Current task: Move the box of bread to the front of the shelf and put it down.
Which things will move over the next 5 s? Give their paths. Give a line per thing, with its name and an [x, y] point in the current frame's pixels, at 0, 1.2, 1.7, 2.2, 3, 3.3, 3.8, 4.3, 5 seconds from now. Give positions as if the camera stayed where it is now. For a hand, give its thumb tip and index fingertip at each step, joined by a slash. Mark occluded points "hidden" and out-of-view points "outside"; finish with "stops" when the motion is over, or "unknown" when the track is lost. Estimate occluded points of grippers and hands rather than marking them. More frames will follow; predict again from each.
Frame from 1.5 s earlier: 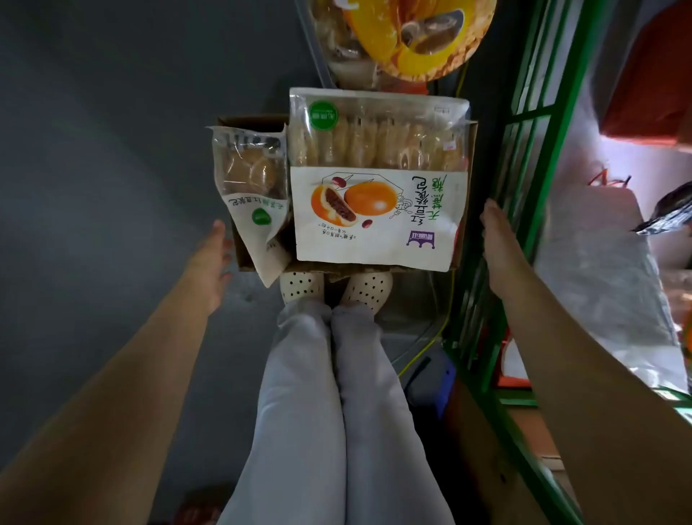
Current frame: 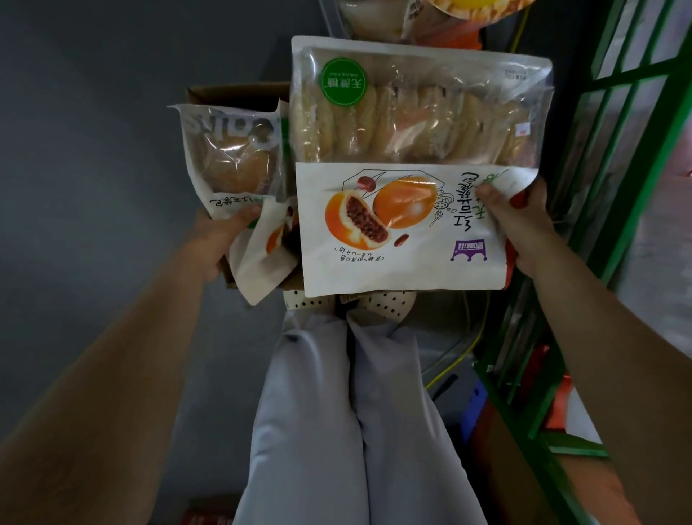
cardboard box of bagged bread: [362, 186] hidden hidden hidden hidden hidden outside outside outside

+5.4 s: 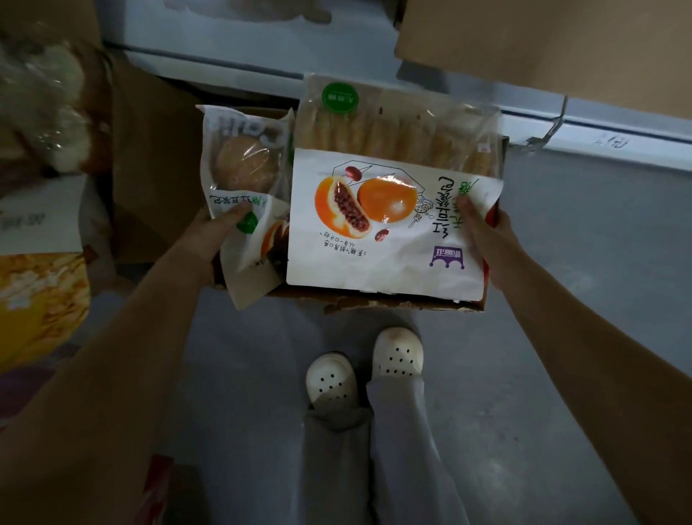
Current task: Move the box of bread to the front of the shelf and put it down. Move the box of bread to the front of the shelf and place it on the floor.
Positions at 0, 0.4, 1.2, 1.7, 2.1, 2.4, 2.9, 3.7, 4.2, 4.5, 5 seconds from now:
cardboard box of bagged bread: [351, 203] [363, 234] [363, 234] [363, 234] hidden hidden hidden hidden hidden hidden hidden
left hand: [250, 201]/[243, 201] [200, 213]/[222, 238] unknown
right hand: [454, 189]/[465, 204] [488, 208]/[475, 204] unknown

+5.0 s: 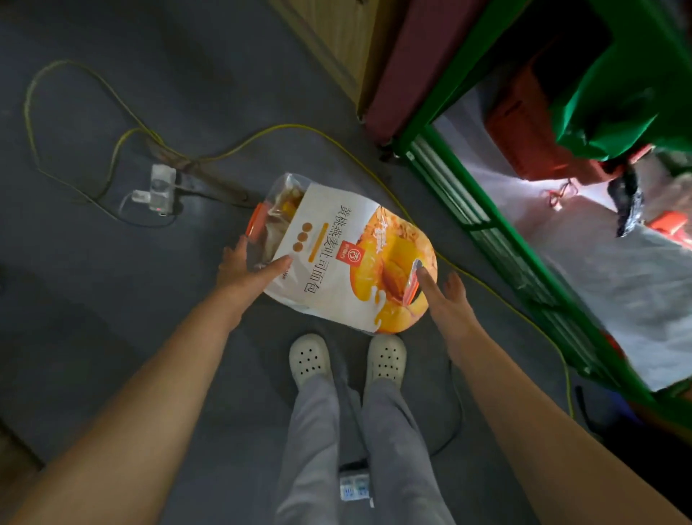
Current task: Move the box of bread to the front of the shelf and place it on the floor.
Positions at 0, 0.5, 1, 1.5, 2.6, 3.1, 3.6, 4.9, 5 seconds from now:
clear plastic bin with orange latches: [337, 254] [337, 254] [338, 254] [342, 254] [347, 276] [314, 303] outside outside outside
white and orange peach toast package: [351, 258] [351, 258] [340, 254] [344, 255] [355, 277] [323, 313] hidden outside outside
left hand: [290, 256]/[241, 234] [305, 244]/[251, 215] [301, 240]/[256, 216] [304, 242]/[265, 217] [301, 270]/[279, 256] [160, 362]/[162, 313] unknown
right hand: [421, 266]/[452, 269] [389, 262]/[435, 265] [370, 250]/[411, 260] [372, 255]/[423, 260] [387, 271]/[430, 267] [404, 286]/[466, 226] unknown

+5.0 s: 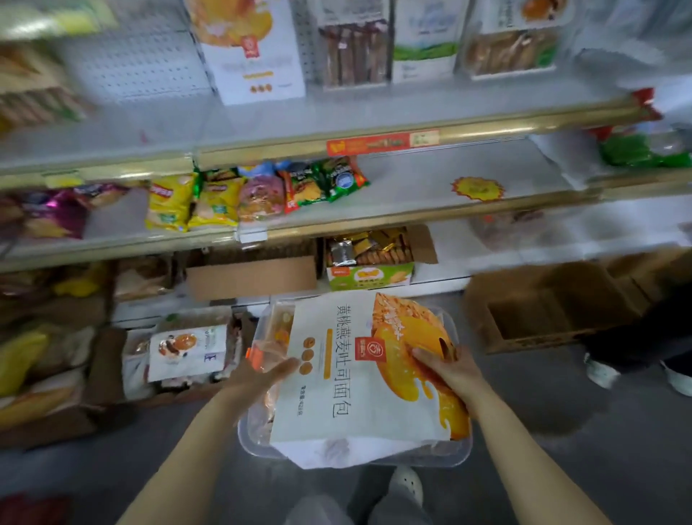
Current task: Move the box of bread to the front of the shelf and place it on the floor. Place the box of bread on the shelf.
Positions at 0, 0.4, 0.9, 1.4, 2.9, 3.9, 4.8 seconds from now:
clear plastic bin with orange latches: [357, 383] [308, 365] [286, 354] [301, 356] [307, 334] stops
white and orange peach toast package: [368, 371] [303, 343] [278, 330] [295, 335] [305, 321] [294, 306] [178, 199]
left hand: [303, 360]/[292, 358] [238, 347]/[230, 348] [226, 331]/[224, 336] [256, 336]/[253, 342] [275, 326]/[269, 334] [259, 337]/[263, 345] [117, 215]/[159, 224]
right hand: [411, 348]/[435, 342] [326, 311]/[366, 308] [294, 303]/[340, 304] [310, 318]/[346, 318] [321, 313]/[341, 306] [298, 315]/[303, 321] [220, 155]/[218, 161]

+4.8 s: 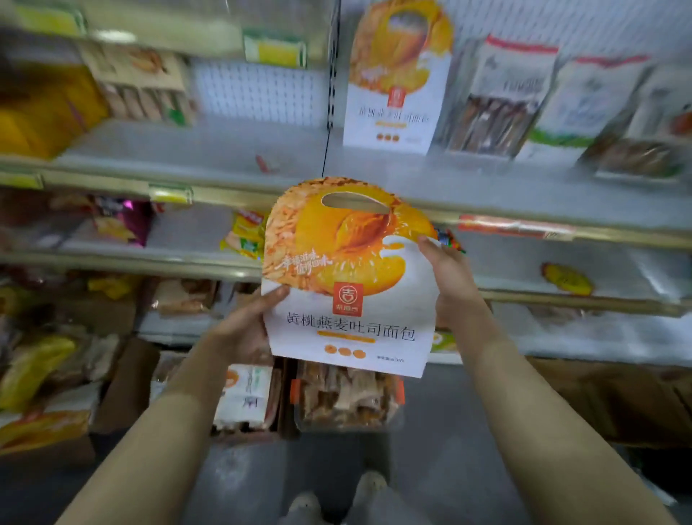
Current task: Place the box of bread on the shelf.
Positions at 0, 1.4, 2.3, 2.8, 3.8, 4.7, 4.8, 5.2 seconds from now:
white and orange peach toast package: [351, 278] [418, 172] [403, 129] [397, 132] [394, 125] [392, 112] [391, 112] [394, 118]
left hand: [296, 293]/[303, 291] [385, 147]/[379, 146] [365, 109]/[366, 111] [369, 119]/[356, 124] [351, 148]/[344, 140] [356, 130]/[347, 119] [357, 129]/[348, 119] [352, 127]/[333, 138]
right hand: [413, 241]/[406, 245] [486, 147]/[468, 155] [443, 123]/[447, 118] [432, 129]/[439, 118] [424, 150]/[428, 149] [422, 138]/[423, 136] [422, 140]/[423, 137] [430, 148]/[444, 144]

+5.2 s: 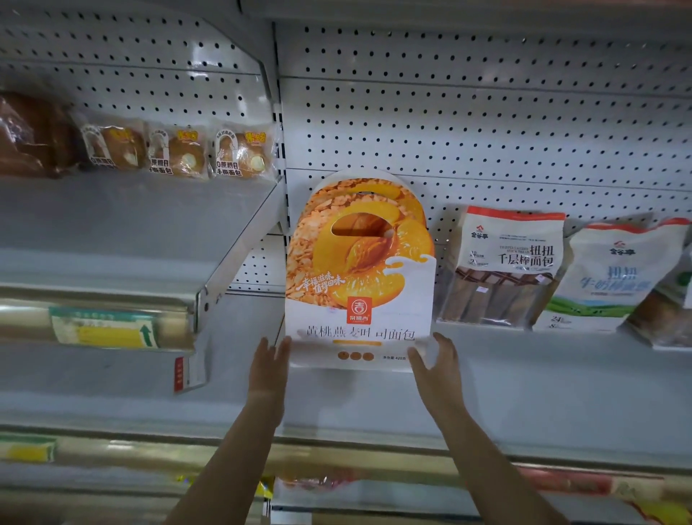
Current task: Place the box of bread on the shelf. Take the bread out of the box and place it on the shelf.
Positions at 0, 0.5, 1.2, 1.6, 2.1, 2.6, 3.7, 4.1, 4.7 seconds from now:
left hand: [295, 333]/[277, 335] [228, 497]/[237, 453] outside outside outside outside outside outside outside
right hand: [410, 350]/[431, 336] [337, 498]/[346, 458] outside outside outside outside outside outside outside

